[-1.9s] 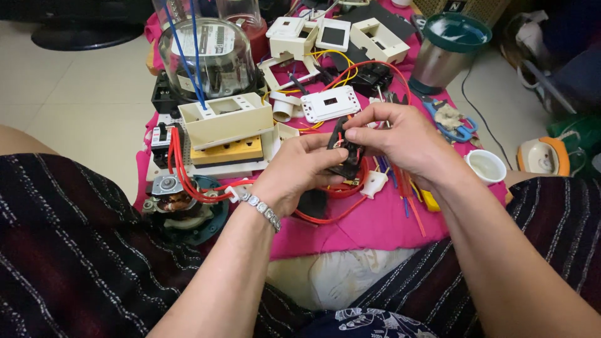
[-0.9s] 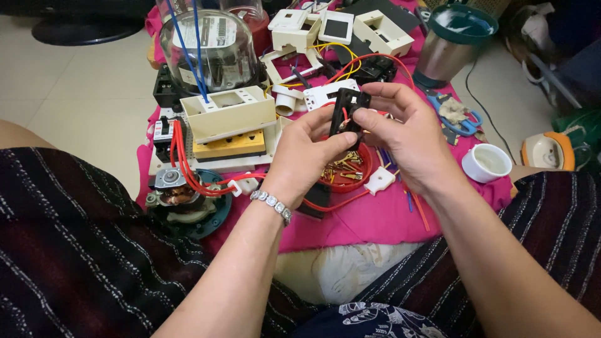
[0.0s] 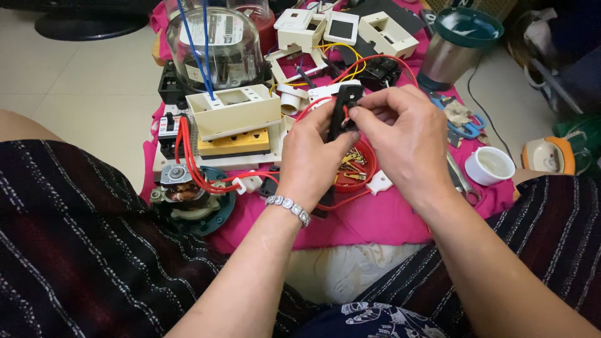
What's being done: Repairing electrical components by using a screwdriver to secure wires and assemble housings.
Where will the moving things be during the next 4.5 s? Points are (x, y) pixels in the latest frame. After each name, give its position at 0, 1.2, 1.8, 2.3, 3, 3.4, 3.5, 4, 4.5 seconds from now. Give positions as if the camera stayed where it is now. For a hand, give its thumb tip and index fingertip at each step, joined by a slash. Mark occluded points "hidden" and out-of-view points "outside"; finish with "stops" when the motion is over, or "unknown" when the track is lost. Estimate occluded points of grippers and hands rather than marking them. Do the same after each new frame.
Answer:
black socket base: (345, 111) (343, 111) (343, 115) (339, 115) (344, 113) (354, 124) (355, 124) (312, 106) (360, 141)
left hand: (356, 139)/(348, 108) (350, 114)/(344, 108) (344, 117)/(337, 116) (340, 114)/(333, 114) (355, 119)/(340, 113) (366, 135)/(350, 121) (366, 136)/(350, 122) (313, 101)/(306, 105) (361, 132)/(355, 135)
right hand: (356, 116)/(360, 107) (376, 105)/(373, 88) (358, 106)/(357, 98) (367, 107)/(357, 111) (357, 121)/(354, 115) (356, 103)/(358, 106) (353, 104)/(358, 106) (392, 104)/(395, 107) (380, 137)/(378, 129)

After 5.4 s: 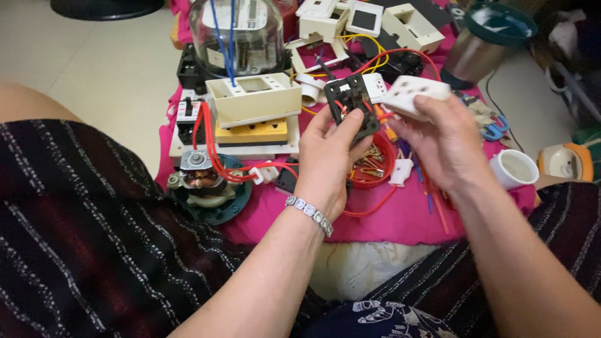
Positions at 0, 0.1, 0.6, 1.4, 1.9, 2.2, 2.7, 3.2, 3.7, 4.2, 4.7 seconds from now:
black socket base: (351, 105) (360, 108) (375, 115) (384, 127) (383, 124) (380, 128) (372, 123) (364, 118) (355, 116) (347, 115) (350, 116)
white two-outlet socket cover: (416, 97) (437, 90) (418, 115) (421, 132) (421, 128) (419, 130) (393, 129) (394, 123) (400, 129) (387, 109) (390, 111)
left hand: (358, 112)/(347, 104) (362, 119)/(359, 106) (380, 134)/(384, 118) (394, 142)/(404, 129) (384, 141)/(395, 125) (373, 118)/(396, 128) (388, 149)/(378, 117) (389, 144)/(374, 109) (395, 140)/(373, 128) (376, 119)/(365, 120) (379, 119)/(370, 119)
right hand: (416, 95)/(421, 87) (444, 97)/(443, 83) (440, 105)/(426, 85) (431, 110)/(415, 100) (435, 101)/(419, 93) (426, 101)/(410, 96) (406, 103)/(391, 97) (416, 101)/(396, 83) (413, 97)/(396, 104) (404, 96)/(396, 98) (410, 98)/(398, 97)

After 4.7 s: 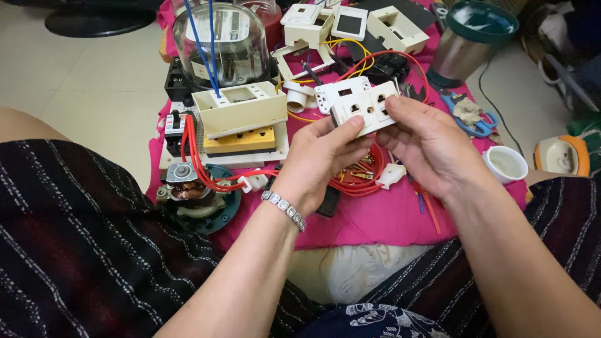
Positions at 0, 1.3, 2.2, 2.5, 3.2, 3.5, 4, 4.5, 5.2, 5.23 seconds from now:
white two-outlet socket cover: (366, 111) (306, 118) (312, 118) (320, 121) (316, 121) (315, 119) (317, 120) (318, 120) (329, 123) (330, 124)
left hand: (362, 119)/(356, 120) (315, 119)/(288, 106) (319, 122)/(301, 109) (325, 128)/(305, 114) (322, 129)/(301, 115) (322, 128)/(303, 114) (322, 126)/(304, 112) (323, 127)/(303, 113) (335, 134)/(312, 111) (336, 134)/(313, 110)
right hand: (392, 97)/(381, 97) (375, 158)/(366, 152) (384, 165)/(366, 165) (376, 167)/(357, 167) (369, 163)/(352, 154) (366, 163)/(365, 158) (377, 157)/(368, 152) (357, 174)/(352, 168) (352, 126)/(350, 119) (351, 127)/(350, 120)

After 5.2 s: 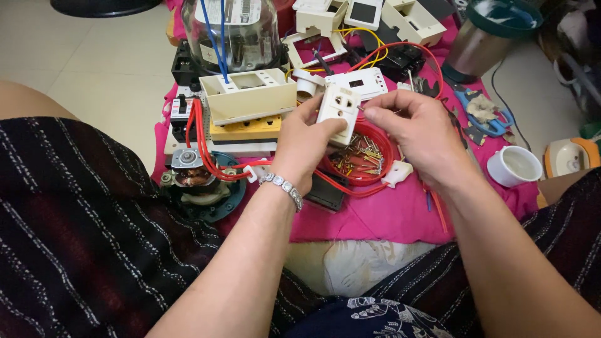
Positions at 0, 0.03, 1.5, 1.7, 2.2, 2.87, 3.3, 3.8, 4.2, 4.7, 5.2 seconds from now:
white two-outlet socket cover: (339, 114) (340, 114) (340, 112) (338, 112) (325, 106) (324, 106) (322, 105) (324, 105) (327, 105) stops
long red-handled screwdriver: (411, 81) (411, 81) (420, 133) (419, 132) (419, 135) (423, 132) (444, 128) (442, 139) (442, 149) (436, 156) (435, 159)
small metal screw: (361, 108) (359, 111) (341, 111) (340, 111) (329, 107) (328, 108) (327, 107) (328, 108) (330, 110) hidden hidden
left hand: (344, 125)/(322, 101) (346, 125)/(323, 100) (340, 122)/(327, 98) (339, 123)/(325, 98) (327, 123)/(308, 89) (326, 124)/(307, 87) (325, 123)/(306, 85) (325, 124)/(308, 85) stops
right hand: (362, 117)/(360, 110) (361, 118)/(360, 111) (421, 112)/(421, 105) (425, 120)/(424, 121) (432, 144)/(433, 145) (428, 144)/(432, 146) (455, 142)/(454, 139) (461, 157)/(437, 143) (454, 170)/(438, 151) (448, 176)/(433, 159) (445, 176)/(432, 161)

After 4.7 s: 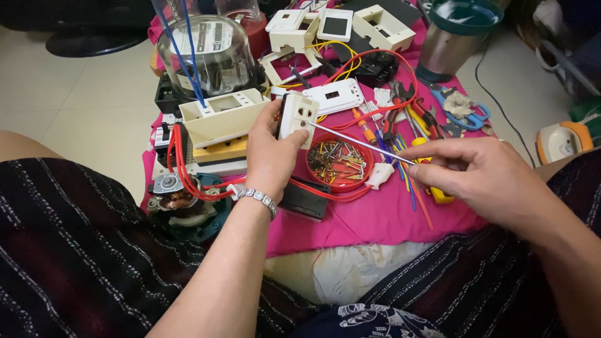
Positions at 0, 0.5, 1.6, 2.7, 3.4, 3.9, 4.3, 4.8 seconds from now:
right hand: (416, 175)/(402, 160) (414, 176)/(401, 162) (418, 162)/(398, 172) (418, 170)/(397, 165) (418, 179)/(404, 156) (415, 171)/(406, 159) (412, 179)/(399, 172) (408, 184)/(406, 176)

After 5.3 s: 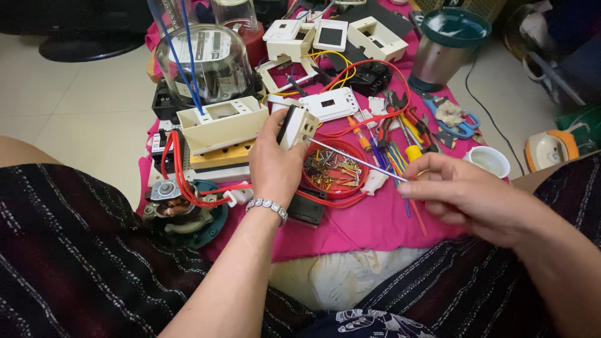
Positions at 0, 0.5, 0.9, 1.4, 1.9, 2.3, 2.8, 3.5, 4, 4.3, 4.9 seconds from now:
right hand: (407, 187)/(404, 181) (405, 187)/(408, 182) (405, 186)/(406, 179) (406, 183)/(404, 178) (407, 182)/(404, 180) (406, 188)/(400, 181) (406, 180)/(398, 182) (402, 178)/(402, 193) (398, 186)/(392, 187) (401, 178)/(394, 193) (403, 170)/(382, 179)

